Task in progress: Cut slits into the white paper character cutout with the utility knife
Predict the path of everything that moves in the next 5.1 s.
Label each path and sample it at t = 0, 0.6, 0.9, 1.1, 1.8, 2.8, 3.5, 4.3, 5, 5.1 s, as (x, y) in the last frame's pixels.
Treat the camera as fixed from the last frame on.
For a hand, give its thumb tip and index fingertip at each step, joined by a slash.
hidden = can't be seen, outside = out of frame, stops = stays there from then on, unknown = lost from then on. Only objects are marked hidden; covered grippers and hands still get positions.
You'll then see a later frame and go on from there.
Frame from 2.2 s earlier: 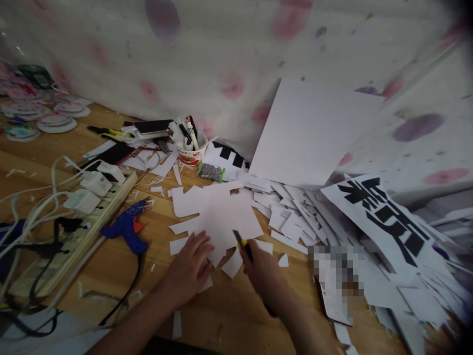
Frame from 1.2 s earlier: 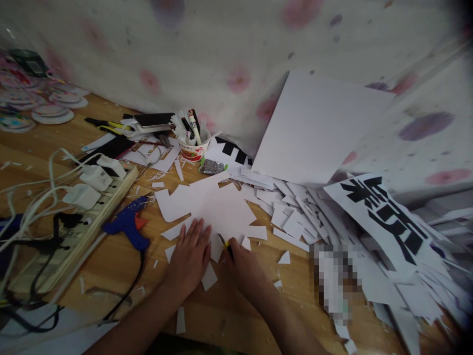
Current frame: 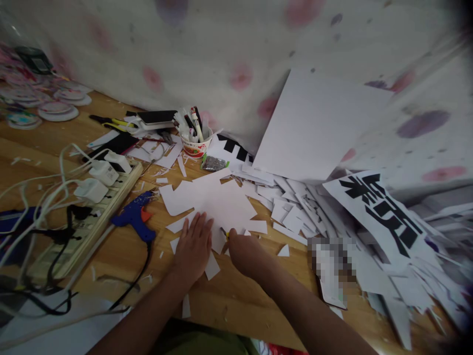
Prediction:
yellow and black utility knife: (228, 236) (232, 243) (235, 249) (240, 245) (227, 242) (228, 242) (226, 240) (233, 235) (236, 247) (237, 249)
left hand: (209, 234)/(213, 220) (208, 234)/(213, 219) (209, 234)/(213, 219) (211, 235)/(212, 220) (213, 245)/(209, 223) stops
right hand: (236, 247)/(232, 245) (242, 256)/(235, 243) (244, 259)/(239, 258) (241, 251)/(241, 251) (228, 244)/(230, 244) (228, 243)/(229, 244) (230, 244)/(228, 242) (242, 250)/(232, 243) (245, 253)/(241, 250) (244, 253)/(241, 250)

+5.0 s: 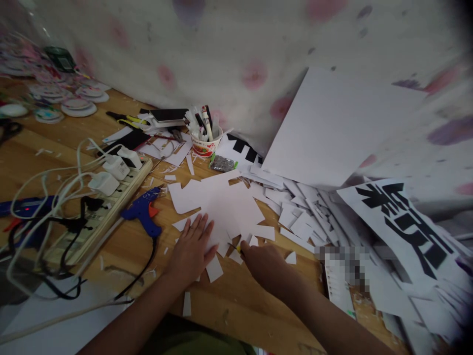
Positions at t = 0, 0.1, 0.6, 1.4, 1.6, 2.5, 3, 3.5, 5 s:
yellow and black utility knife: (241, 248) (241, 251) (275, 236) (298, 254) stops
left hand: (216, 244)/(214, 222) (216, 244)/(214, 222) (214, 245)/(214, 223) (220, 245)/(217, 221) (222, 247)/(223, 224) (229, 244)/(234, 225) stops
right hand: (249, 256)/(245, 252) (248, 256)/(246, 253) (276, 243)/(276, 237) (230, 246)/(232, 242) (233, 243)/(235, 242) (236, 242)/(238, 243) (236, 242)/(237, 244) (236, 241)/(237, 242) (236, 249)/(235, 245)

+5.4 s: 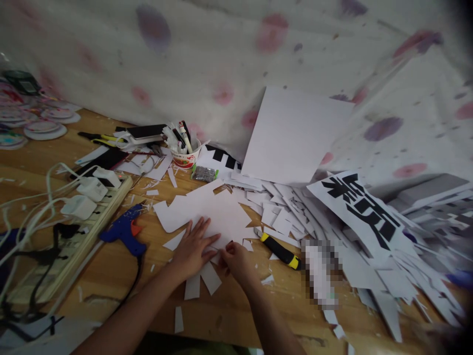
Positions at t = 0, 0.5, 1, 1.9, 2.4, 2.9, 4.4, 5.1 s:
left hand: (215, 252)/(219, 236) (215, 252)/(220, 237) (214, 251)/(217, 234) (214, 252)/(216, 235) (195, 241)/(213, 227) (199, 255)/(210, 227) (198, 250)/(203, 235) (191, 252)/(202, 234)
right hand: (221, 251)/(223, 251) (222, 249)/(223, 251) (220, 245)/(223, 251) (221, 245)/(222, 252) (211, 242)/(218, 244) (212, 240)/(216, 243) (208, 246)/(207, 248) (202, 242)/(204, 243)

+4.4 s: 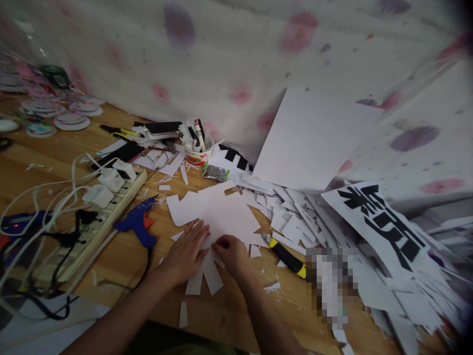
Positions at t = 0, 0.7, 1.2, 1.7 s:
left hand: (206, 248)/(212, 233) (199, 249)/(211, 232) (198, 250)/(211, 233) (191, 243)/(193, 231)
right hand: (216, 244)/(214, 247) (211, 240)/(212, 241) (256, 212)/(255, 215) (239, 249)/(238, 243)

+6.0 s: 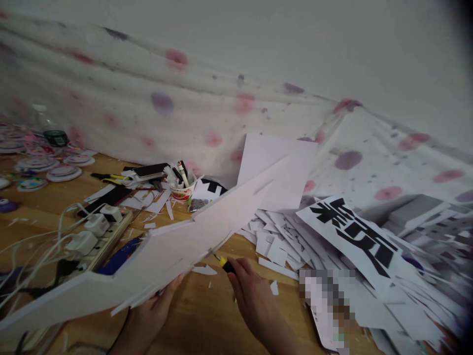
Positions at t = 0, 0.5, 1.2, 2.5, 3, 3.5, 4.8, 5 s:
white paper character cutout: (185, 245) (187, 211) (196, 216) (239, 238) (239, 234) (233, 229) (199, 211) (202, 212)
yellow and black utility knife: (228, 266) (250, 268) (226, 258) (226, 280) (225, 277) (235, 267) (226, 288) (278, 286)
left hand: (182, 281)/(175, 271) (181, 270)/(178, 263) (192, 269)/(187, 261) (205, 276)/(207, 281) (205, 276)/(209, 281) (197, 272)/(198, 272) (181, 258)/(174, 248) (180, 255)/(182, 251)
right hand: (232, 272)/(225, 260) (233, 269)/(233, 266) (222, 261)/(220, 253) (225, 291)/(223, 286) (220, 275)/(223, 271) (231, 274)/(231, 275) (215, 288)/(217, 287) (259, 283)/(256, 284)

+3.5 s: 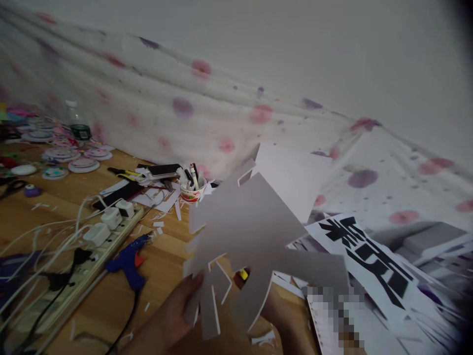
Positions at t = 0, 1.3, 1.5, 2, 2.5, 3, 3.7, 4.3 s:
white paper character cutout: (244, 237) (211, 215) (213, 216) (220, 215) (217, 212) (218, 221) (219, 224) (207, 212)
yellow and black utility knife: (243, 275) (237, 295) (293, 301) (240, 270) (231, 259) (225, 257) (226, 260) (235, 282)
left hand: (205, 275)/(207, 276) (191, 259)/(184, 248) (190, 257)/(191, 253) (202, 282)/(191, 279) (200, 282)/(188, 278) (201, 284)/(191, 283) (204, 283)/(192, 283) (203, 286)/(185, 286)
right hand: (239, 283)/(239, 283) (226, 294)/(226, 294) (274, 295)/(269, 296) (233, 268)/(234, 280) (222, 258)/(224, 269) (217, 258)/(219, 269) (218, 259)/(220, 268) (229, 283)/(224, 270)

